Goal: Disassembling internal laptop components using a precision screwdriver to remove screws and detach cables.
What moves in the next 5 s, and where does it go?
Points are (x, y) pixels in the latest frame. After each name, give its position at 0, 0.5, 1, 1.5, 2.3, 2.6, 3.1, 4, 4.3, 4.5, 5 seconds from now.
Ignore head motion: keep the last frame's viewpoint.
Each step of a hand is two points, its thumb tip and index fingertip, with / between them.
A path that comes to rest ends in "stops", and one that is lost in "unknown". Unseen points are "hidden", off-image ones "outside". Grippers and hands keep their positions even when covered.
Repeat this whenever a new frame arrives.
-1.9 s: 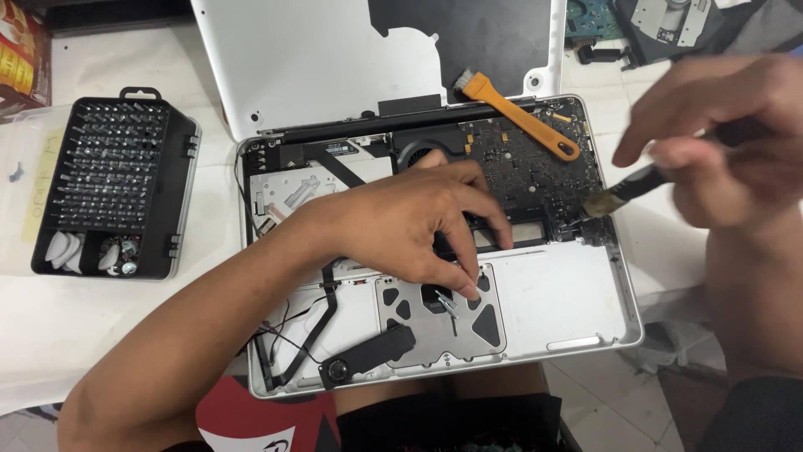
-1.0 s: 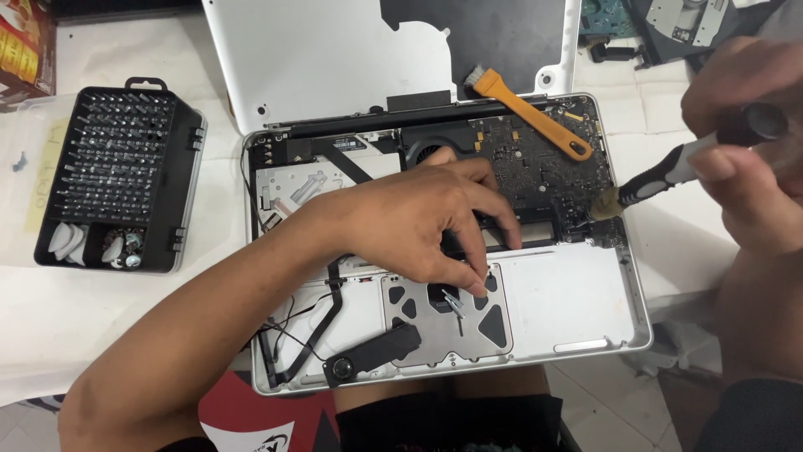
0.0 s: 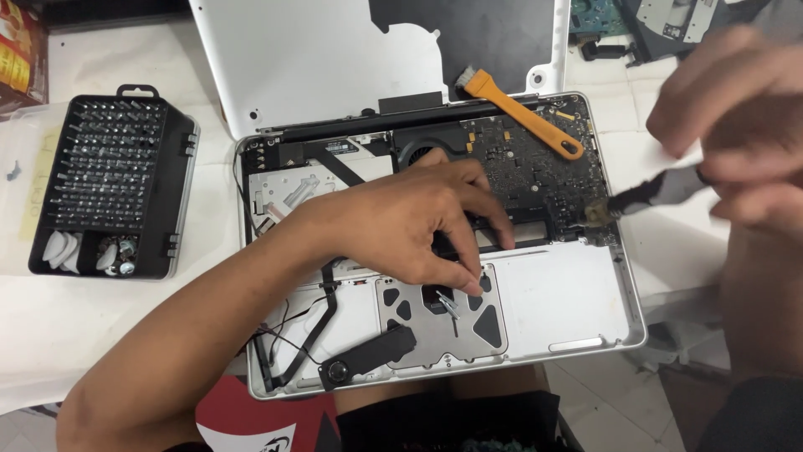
black and gray precision screwdriver: (655, 191) (656, 178) (660, 187) (655, 194) (668, 180) (668, 196) (661, 209) (663, 201) (664, 199) (662, 200) (658, 188)
right hand: (715, 192)/(690, 165) (741, 157)/(728, 137) (758, 168)/(732, 157) (703, 183)/(713, 172) (670, 172)/(680, 159) (670, 210)/(674, 196) (688, 188)/(688, 183) (693, 144)/(744, 179) (687, 147)/(741, 179) (689, 147)/(730, 170) (667, 120)/(721, 151)

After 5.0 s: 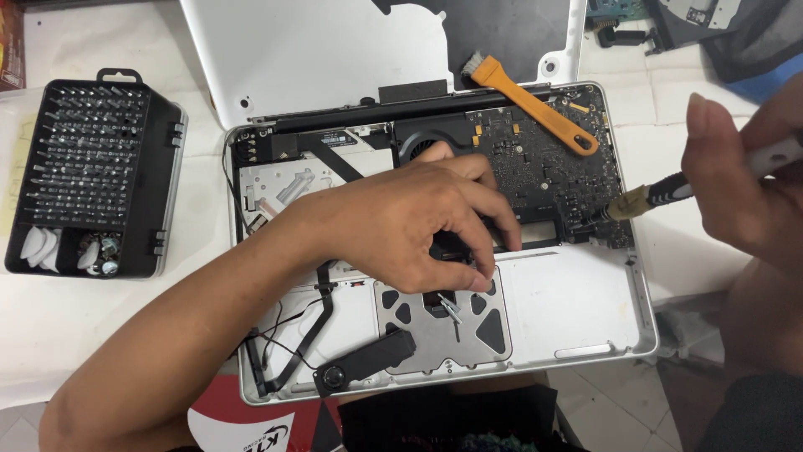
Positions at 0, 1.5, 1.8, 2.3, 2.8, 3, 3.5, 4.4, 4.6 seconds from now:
black and gray precision screwdriver: (678, 187) (675, 201) (676, 196) (662, 215) (695, 188) (659, 196) (654, 216) (679, 203) (674, 190)
left hand: (486, 292)/(484, 290) (485, 290)/(482, 291) (486, 289)/(484, 290) (487, 289)/(487, 288) (511, 276)/(515, 259) (545, 242)/(549, 242) (554, 236)/(576, 230) stops
right hand: (692, 114)/(749, 148) (701, 133)/(770, 193) (731, 115)/(706, 136) (679, 176)/(737, 196) (674, 166)/(710, 138) (672, 154)/(680, 176) (661, 173)/(685, 209) (685, 157)/(719, 205) (671, 182)/(676, 143)

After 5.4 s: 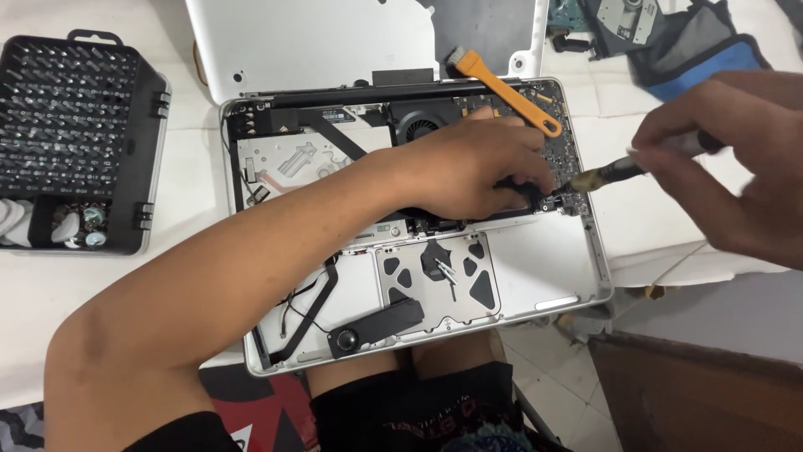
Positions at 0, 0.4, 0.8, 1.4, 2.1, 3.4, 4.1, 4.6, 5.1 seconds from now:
black and gray precision screwdriver: (630, 166) (638, 168) (644, 163) (641, 162) (640, 161) (662, 153) (645, 124) (647, 143) (669, 97)
small silver screw: hidden hidden hidden hidden hidden hidden (546, 187) (542, 186) (551, 155)
left hand: (522, 208)/(543, 197) (523, 209)/(545, 197) (525, 209)/(545, 198) (523, 208)/(545, 197) (524, 208)/(546, 196) (526, 207)/(548, 198) (542, 211)/(524, 213) (539, 205)/(530, 206) (553, 173)/(538, 177)
right hand: (641, 165)/(644, 141) (654, 153)/(642, 129) (668, 166)/(643, 128) (636, 196)/(632, 124) (666, 168)/(626, 112) (681, 110)/(683, 108) (681, 54)/(684, 61) (679, 104)/(671, 117) (690, 62)/(656, 47)

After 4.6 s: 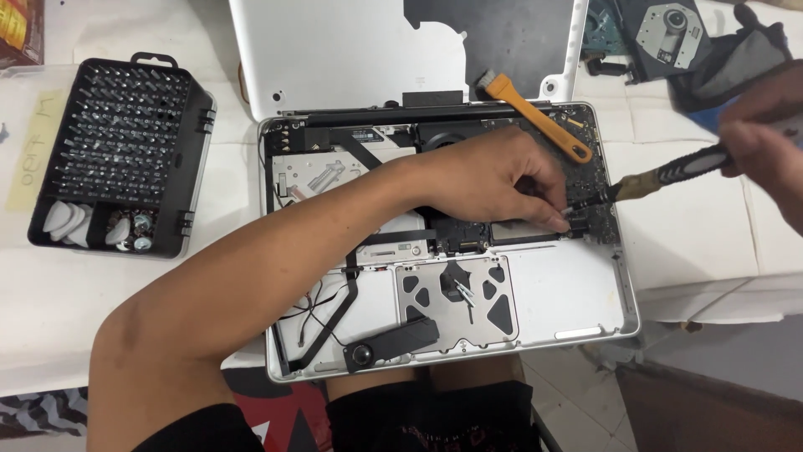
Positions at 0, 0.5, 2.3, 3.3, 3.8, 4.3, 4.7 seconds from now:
black and gray precision screwdriver: (688, 166) (711, 122) (462, 124) (455, 132) (459, 134) (463, 131) (475, 124)
small silver screw: (567, 211) (578, 181) hidden hidden hidden hidden hidden
left hand: (564, 230)/(554, 230) (579, 199)/(563, 201) (494, 15)/(484, 40) (482, 3)/(476, 32) (490, 3)/(482, 32) (498, 9)/(480, 38) (511, 5)/(482, 40)
right hand: (724, 127)/(715, 140) (735, 87)/(699, 71) unknown

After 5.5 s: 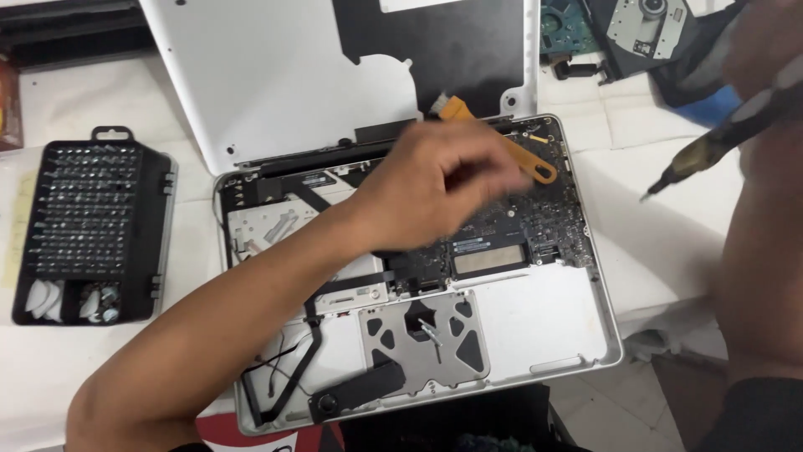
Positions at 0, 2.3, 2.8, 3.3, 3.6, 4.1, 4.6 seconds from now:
black and gray precision screwdriver: (734, 129) hidden (559, 64) (566, 68) (579, 75) (612, 68) (587, 213)
left hand: (515, 183)/(513, 186) (411, 64)/(408, 99) (403, 96)/(405, 112) (409, 104)/(403, 120) (422, 114)/(413, 130) (481, 337)/(476, 330) (471, 309)/(455, 318)

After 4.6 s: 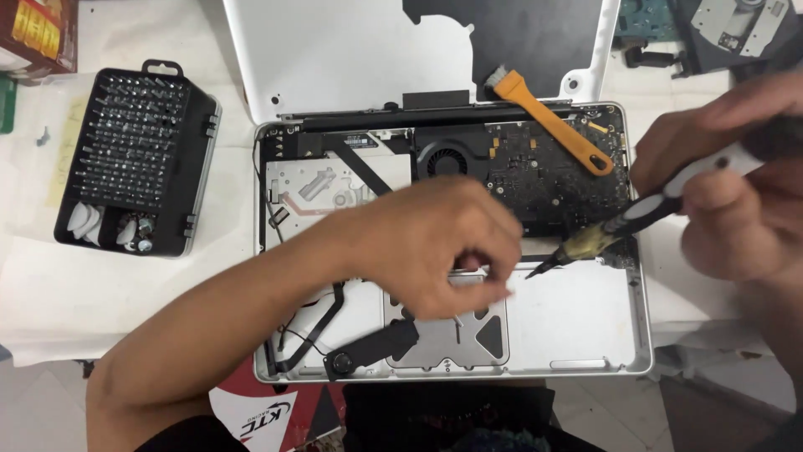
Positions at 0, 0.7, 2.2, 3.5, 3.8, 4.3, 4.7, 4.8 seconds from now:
black and gray precision screwdriver: (650, 208) (591, 209) (534, 221) (552, 181) (549, 193) (523, 228) (525, 212) (533, 185)
left hand: (504, 293)/(485, 300) (507, 242)/(515, 235) (496, 273)/(488, 253) (513, 246)/(493, 252) (507, 248)/(521, 246) (498, 271)/(507, 253) (512, 282)/(490, 224) (505, 267)/(523, 234)
right hand: (712, 173)/(708, 118) (620, 211)/(632, 157) (494, 218)/(519, 207) (528, 177)/(577, 86) (529, 203)/(561, 117) (524, 217)/(528, 184) (507, 224)/(542, 156) (516, 182)/(549, 118)

